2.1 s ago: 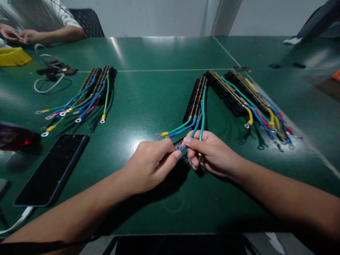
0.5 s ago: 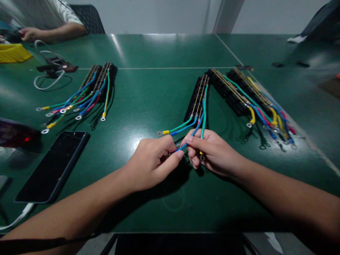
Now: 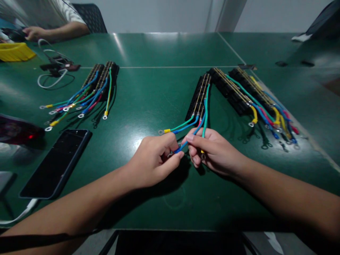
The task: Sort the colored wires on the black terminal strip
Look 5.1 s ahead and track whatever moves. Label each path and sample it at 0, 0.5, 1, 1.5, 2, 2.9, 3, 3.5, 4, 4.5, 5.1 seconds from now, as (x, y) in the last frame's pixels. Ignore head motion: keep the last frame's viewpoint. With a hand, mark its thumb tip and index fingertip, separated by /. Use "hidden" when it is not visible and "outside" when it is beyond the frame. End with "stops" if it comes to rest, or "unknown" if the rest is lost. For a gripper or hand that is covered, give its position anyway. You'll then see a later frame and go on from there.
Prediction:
left hand: (181, 153)/(174, 157) (189, 151)/(184, 161) (187, 150)/(182, 162) (187, 151)/(185, 162) (186, 149)/(182, 161) (188, 152)/(181, 162) (188, 152)/(181, 162) (190, 153)/(188, 165) (190, 152)/(187, 164) stops
right hand: (183, 137)/(191, 147) (184, 137)/(191, 148) (184, 138)/(188, 146) (184, 138)/(189, 148) (183, 137)/(191, 151) (184, 138)/(190, 151) (184, 138)/(190, 151) (184, 138)/(183, 144) (184, 138)/(184, 147) stops

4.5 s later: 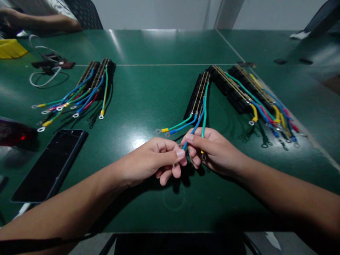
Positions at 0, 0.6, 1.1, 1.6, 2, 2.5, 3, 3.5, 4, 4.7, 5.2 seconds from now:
left hand: (190, 152)/(186, 164) (190, 152)/(184, 165) (189, 151)/(181, 164) (189, 150)/(182, 165) (189, 151)/(182, 165) (189, 152)/(179, 166) (192, 154)/(191, 168) (193, 154)/(180, 165) (192, 155)/(179, 165) (190, 154)/(185, 168) (193, 155)/(181, 167)
right hand: (183, 137)/(185, 148) (183, 137)/(184, 147) (183, 137)/(188, 148) (183, 137)/(190, 149) (183, 137)/(189, 149) (183, 138)/(188, 148) (184, 139)/(184, 144) (183, 138)/(193, 148) (184, 137)/(199, 149) stops

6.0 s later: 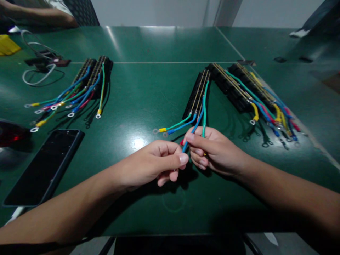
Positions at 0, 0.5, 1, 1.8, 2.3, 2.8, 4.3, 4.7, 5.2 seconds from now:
right hand: (183, 135)/(194, 146) (184, 136)/(194, 148) (184, 136)/(197, 147) (183, 137)/(194, 146) (184, 137)/(195, 147) (182, 137)/(193, 147) (184, 138)/(192, 148) (184, 138)/(190, 147) (186, 138)/(187, 145)

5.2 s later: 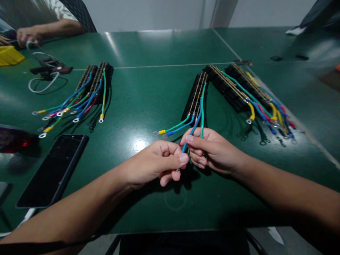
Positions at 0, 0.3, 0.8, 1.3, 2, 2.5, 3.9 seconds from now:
left hand: (194, 156)/(183, 168) (196, 160)/(183, 168) (194, 159)/(185, 169) (194, 158)/(182, 168) (192, 168)/(179, 170) (191, 165)/(179, 170) (193, 161)/(183, 169)

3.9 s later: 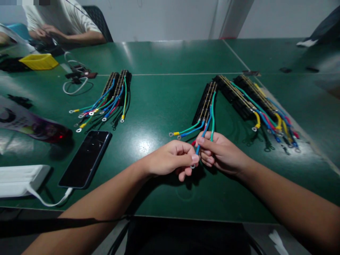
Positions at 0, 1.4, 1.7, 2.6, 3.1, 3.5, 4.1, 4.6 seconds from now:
black terminal strip with colored wires: (205, 113) (204, 109) (202, 110) (195, 111) (196, 111) (197, 111) stops
left hand: (204, 159)/(195, 166) (188, 144)/(190, 135) (183, 142)/(187, 138) (202, 154)/(198, 161) (206, 150)/(198, 158) stops
right hand: (196, 140)/(200, 146) (199, 130)/(200, 135) (198, 133)/(201, 138) (194, 138)/(200, 142) (197, 137)/(200, 141) (197, 137)/(199, 142) (197, 140)/(199, 142) (197, 140)/(198, 143)

